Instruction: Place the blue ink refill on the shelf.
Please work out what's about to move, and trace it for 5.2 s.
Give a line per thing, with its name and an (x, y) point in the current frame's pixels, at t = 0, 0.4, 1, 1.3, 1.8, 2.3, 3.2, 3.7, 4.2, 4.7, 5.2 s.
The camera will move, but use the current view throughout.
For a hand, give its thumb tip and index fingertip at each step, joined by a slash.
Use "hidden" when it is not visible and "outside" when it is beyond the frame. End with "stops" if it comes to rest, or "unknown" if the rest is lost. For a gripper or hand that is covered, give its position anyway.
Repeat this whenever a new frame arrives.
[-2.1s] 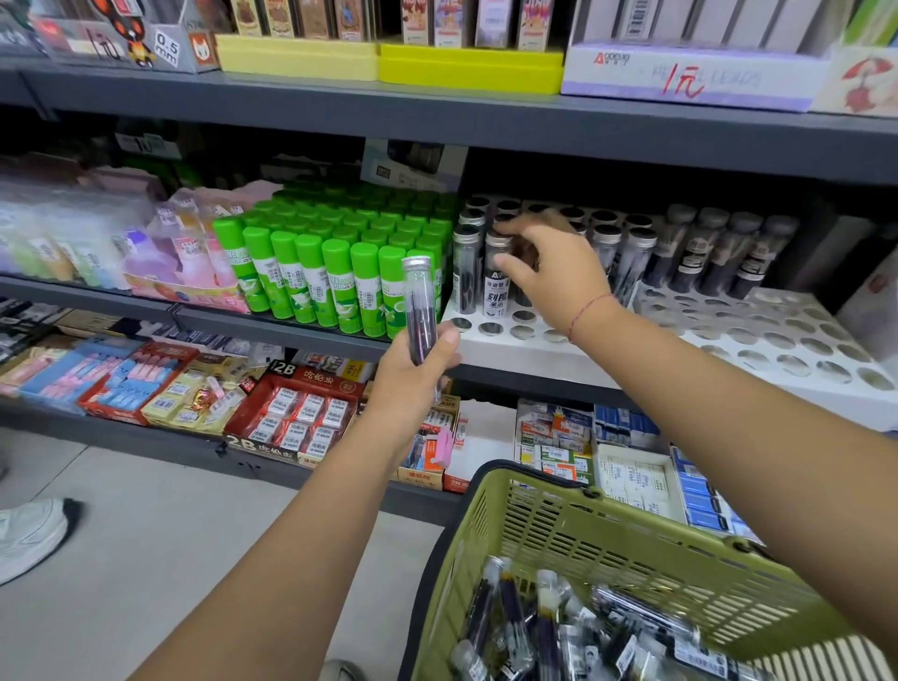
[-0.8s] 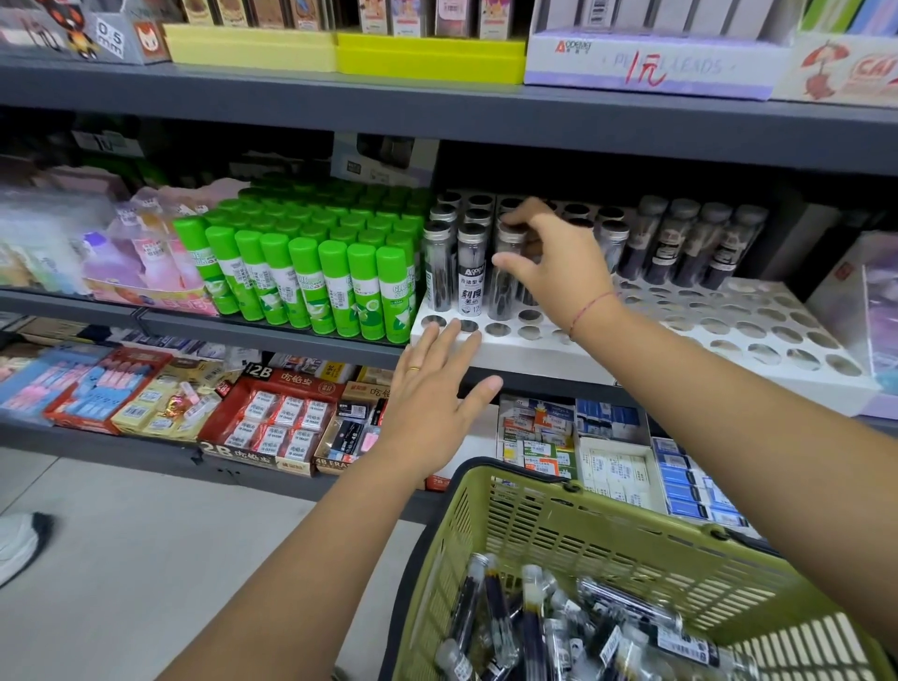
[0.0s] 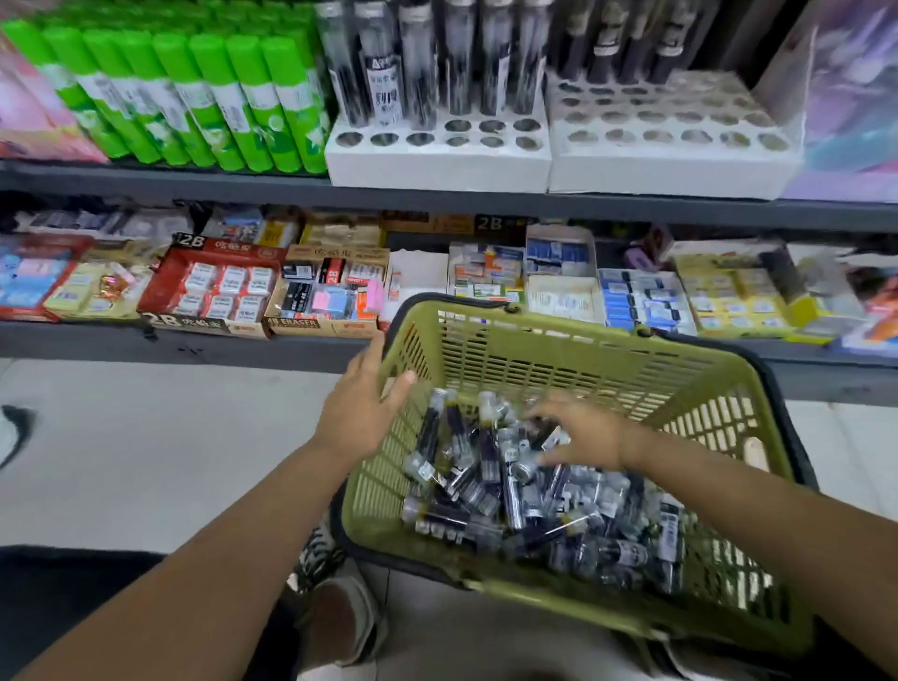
dark ink refill tube with frosted cap: (554, 529) (551, 536) (553, 531) (540, 476) (484, 427) (484, 431) (474, 449) (468, 442) (463, 448) (455, 442) (385, 334)
clear refill tube with silver cap: hidden hidden (625, 556) (601, 534) (558, 371) (510, 423) (496, 437) (484, 432) (478, 443) (468, 439) (403, 337)
clear refill tube with silver cap: hidden hidden hidden hidden hidden hidden (577, 504) (505, 417) (491, 434) (482, 430) (420, 331)
dark ink refill tube with frosted cap: hidden hidden hidden hidden hidden hidden hidden hidden (578, 527) (563, 520) (573, 274)
left hand: (416, 368)/(381, 328) (406, 364)/(372, 332) (406, 366)/(372, 333) (523, 399)/(509, 367) (488, 391)/(496, 395) (515, 397)/(507, 399) (497, 397)/(500, 408) (498, 387)/(501, 403) (500, 395)/(498, 405) (492, 384)/(493, 396) (438, 279)/(440, 291)
right hand: (531, 460)/(520, 417) (583, 551)/(570, 520) (576, 552)/(549, 507) (561, 486)/(535, 450) (612, 371)/(605, 376) (563, 487)/(558, 485) (607, 477)/(596, 471) (518, 453)/(515, 428) (588, 507)/(583, 470) (590, 516)/(602, 501) (578, 264)/(577, 205)

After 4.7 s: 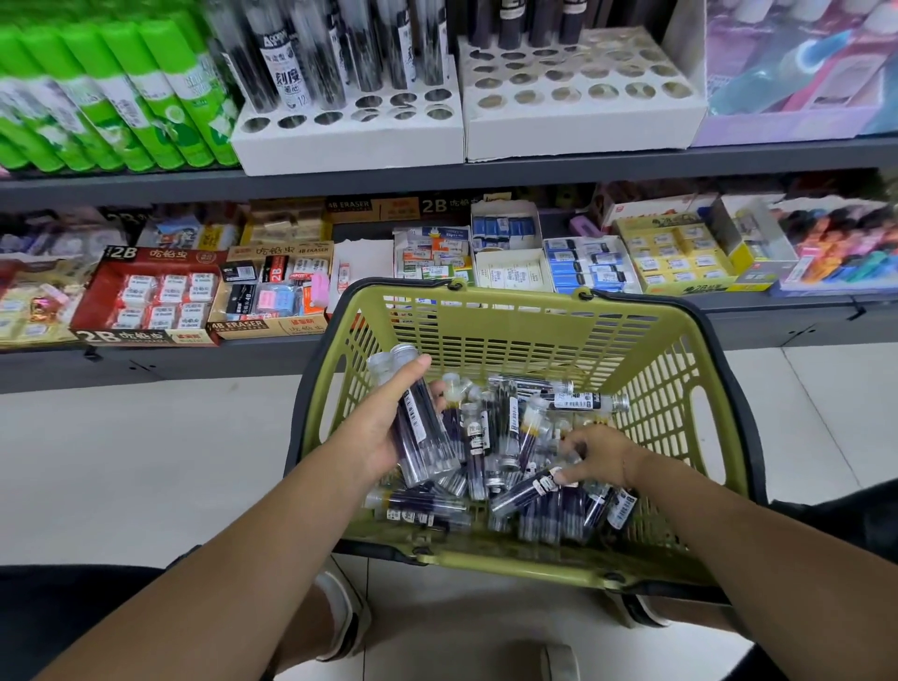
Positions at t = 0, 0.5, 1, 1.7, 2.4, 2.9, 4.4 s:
dark ink refill tube with frosted cap: (398, 421) (306, 322) (434, 140) (470, 124) (469, 129) (469, 102) (264, 153)
clear refill tube with silver cap: (417, 418) (330, 323) (450, 194) (496, 172) (497, 177) (505, 153) (291, 162)
clear refill tube with silver cap: (429, 409) (348, 316) (471, 149) (493, 115) (490, 115) (488, 91) (350, 14)
dark ink refill tube with frosted cap: (530, 490) (481, 238) outside outside outside outside outside
left hand: (434, 361)/(438, 373) (354, 258)/(365, 272) (505, 127)/(458, 141) (535, 117)/(499, 127) (540, 114)/(508, 141) (555, 72)/(518, 107) (313, 141)/(264, 148)
right hand: (554, 482)/(565, 466) (482, 225)/(471, 165) outside outside outside outside/(532, 12) outside

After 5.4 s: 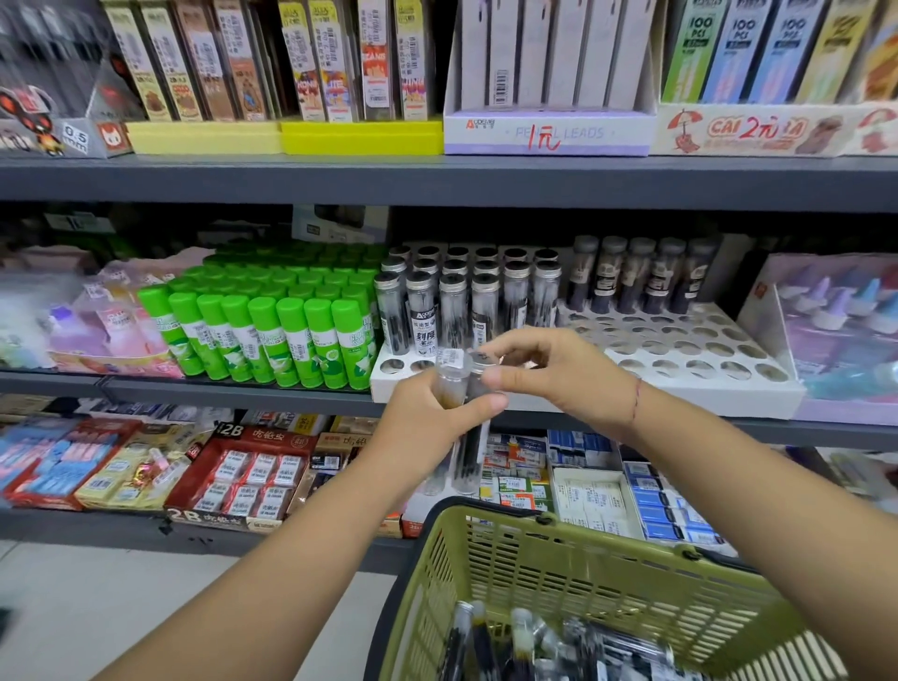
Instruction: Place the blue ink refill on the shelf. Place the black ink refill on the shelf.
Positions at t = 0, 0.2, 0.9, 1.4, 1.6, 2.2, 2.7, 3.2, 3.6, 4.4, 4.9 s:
dark ink refill tube with frosted cap: (449, 390) (450, 378) (441, 388) (441, 387) (440, 386) (597, 357) (749, 275) (729, 263) (730, 268) (726, 268) (718, 279)
clear refill tube with silver cap: (474, 418) (521, 325) (520, 307) (524, 317) stops
left hand: (508, 395)/(473, 393) (503, 375)/(469, 371) (472, 386)/(442, 363) (476, 389)/(444, 361) (474, 384)/(442, 360) (650, 381)/(615, 370) (681, 420)/(655, 359) (681, 424)/(656, 359) stops
right hand: (481, 379)/(475, 365) (536, 280)/(536, 275) (520, 267)/(521, 250) (519, 290)/(532, 268) (515, 299)/(519, 279) (611, 345)/(601, 321) (774, 275)/(781, 253) (743, 231)/(742, 222) (753, 231)/(756, 213) (747, 228)/(744, 218) (732, 251)/(733, 245)

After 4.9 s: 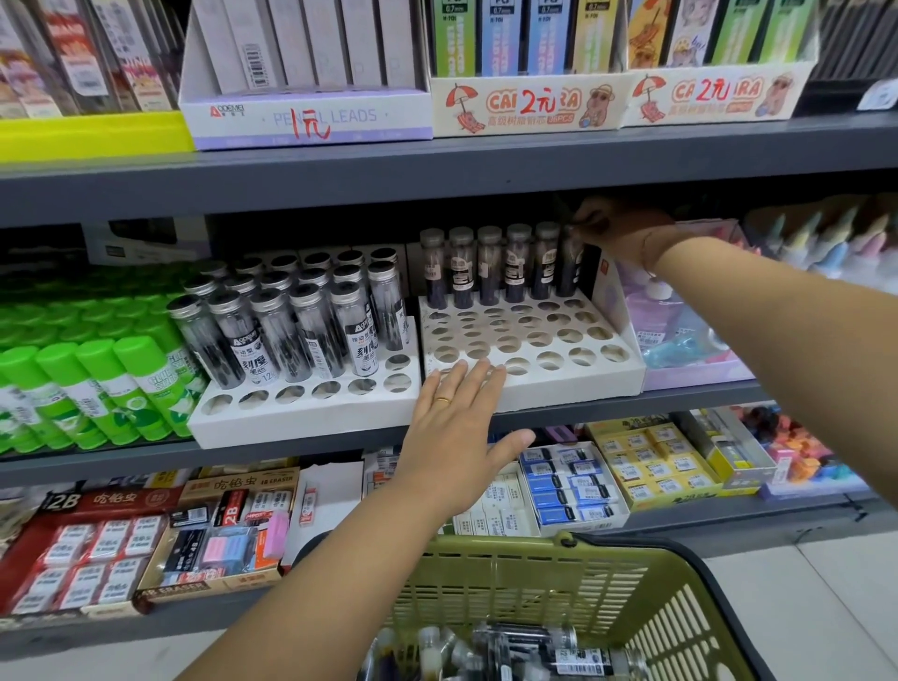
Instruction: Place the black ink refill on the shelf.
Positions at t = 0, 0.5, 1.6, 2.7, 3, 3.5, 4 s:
clear refill tube with silver cap: hidden hidden (457, 675) (478, 559) (470, 481) (382, 306) (386, 313)
dark ink refill tube with frosted cap: hidden hidden outside outside (306, 519) hidden hidden
clear refill tube with silver cap: hidden hidden outside outside (284, 534) (285, 466) (289, 463)
left hand: (529, 425)/(503, 356) (370, 643)/(348, 569) (382, 665)/(323, 582) (379, 619)/(377, 584) (343, 530)/(329, 478) (296, 473)/(280, 388) (300, 471)/(285, 388)
right hand: (573, 230)/(576, 224) (467, 608)/(482, 586) outside (507, 572)/(515, 555) (450, 472)/(452, 440) (367, 270)/(386, 239) (368, 288)/(376, 255)

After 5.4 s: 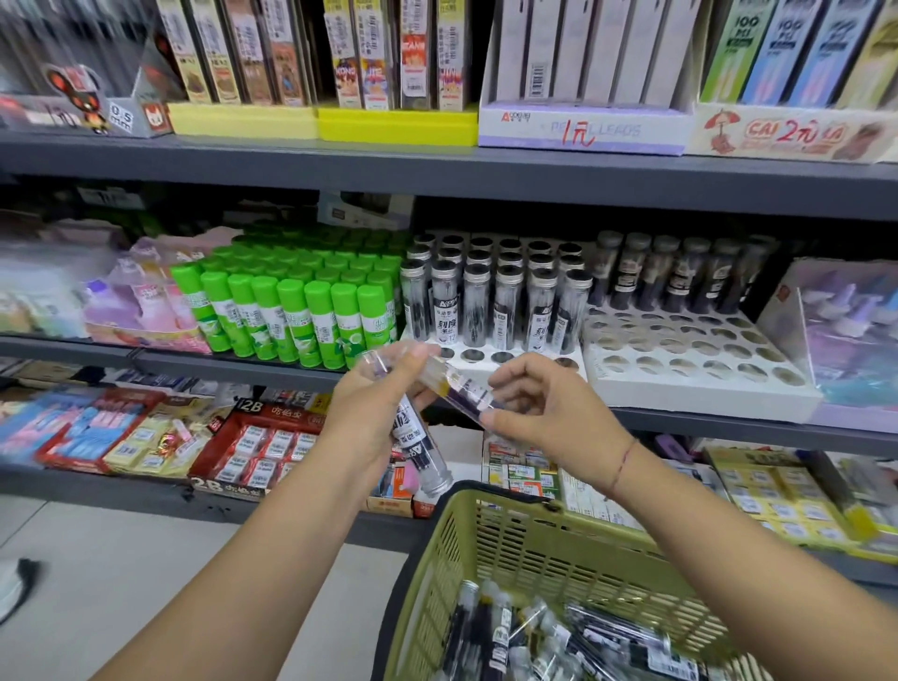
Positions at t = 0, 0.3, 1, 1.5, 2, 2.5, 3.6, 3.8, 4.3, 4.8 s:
dark ink refill tube with frosted cap: (460, 392) (478, 401) (434, 297) (590, 301) (642, 272) (616, 275) (607, 279) stops
clear refill tube with silver cap: (410, 428) (413, 427) (395, 394) (448, 380) (608, 409) (605, 409) (588, 406) (596, 402) (716, 331) (493, 302)
left hand: (432, 349)/(430, 352) (460, 364)/(443, 343) (428, 390)/(407, 345) (475, 375)/(456, 333) (640, 416)/(627, 360) (633, 415)/(628, 358) (566, 315)/(595, 359) (557, 316)/(586, 354) (633, 387)/(603, 341) (446, 410)/(409, 356)
right hand: (478, 418)/(487, 390) (458, 404)/(462, 357) (428, 287)/(432, 237) (597, 279)/(622, 238) (652, 257)/(674, 217) (622, 254)/(621, 220) (645, 381)/(617, 390) (639, 423)/(635, 412) (718, 330)/(739, 298) (490, 286)/(515, 252)

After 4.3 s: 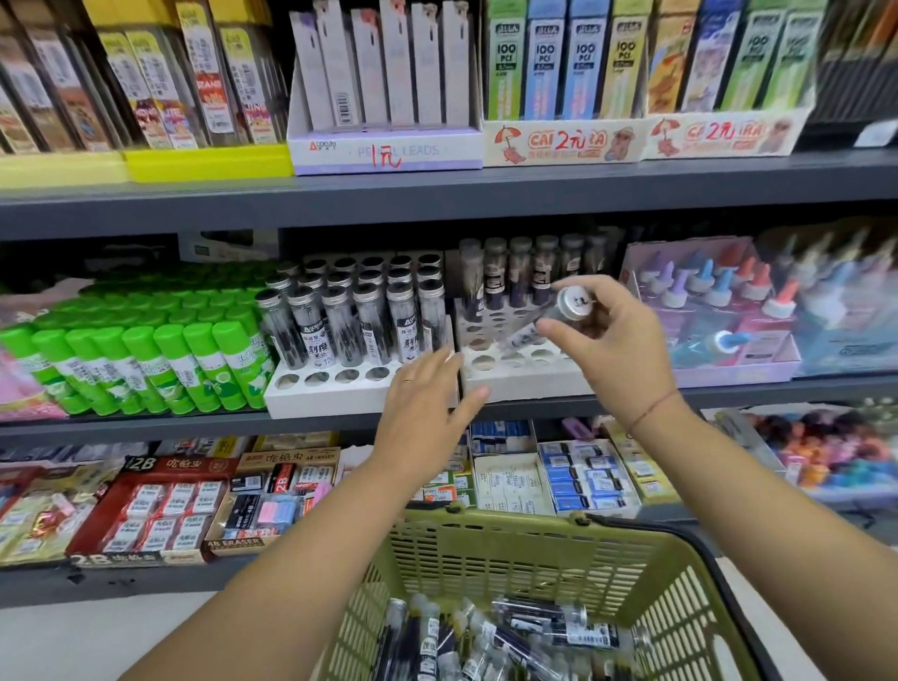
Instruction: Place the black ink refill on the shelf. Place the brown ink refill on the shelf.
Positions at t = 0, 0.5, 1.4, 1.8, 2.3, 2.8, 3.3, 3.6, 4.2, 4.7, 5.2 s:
clear refill tube with silver cap: (544, 322) (340, 324) (279, 342) (277, 343) stops
bunch of clear ink refill tubes: hidden hidden hidden hidden hidden (411, 660) (411, 660) (416, 665) (410, 649) (394, 678) (428, 585)
left hand: (485, 384)/(463, 344) (309, 437)/(278, 387) (298, 438)/(269, 382) (298, 438)/(270, 382) (296, 436)/(269, 384) (326, 492)/(295, 439) (325, 603)/(321, 557) (315, 606)/(321, 554) (316, 605)/(318, 555) (317, 604)/(319, 554) (391, 574)/(353, 519)
right hand: (538, 321)/(549, 291) (328, 309)/(344, 273) (270, 312)/(262, 290) (275, 311)/(257, 291) (264, 320)/(246, 304) (308, 424)/(302, 382) outside/(471, 665) (420, 666)/(456, 653) (397, 613)/(435, 623) (360, 642)/(407, 648) (396, 594)/(406, 575)

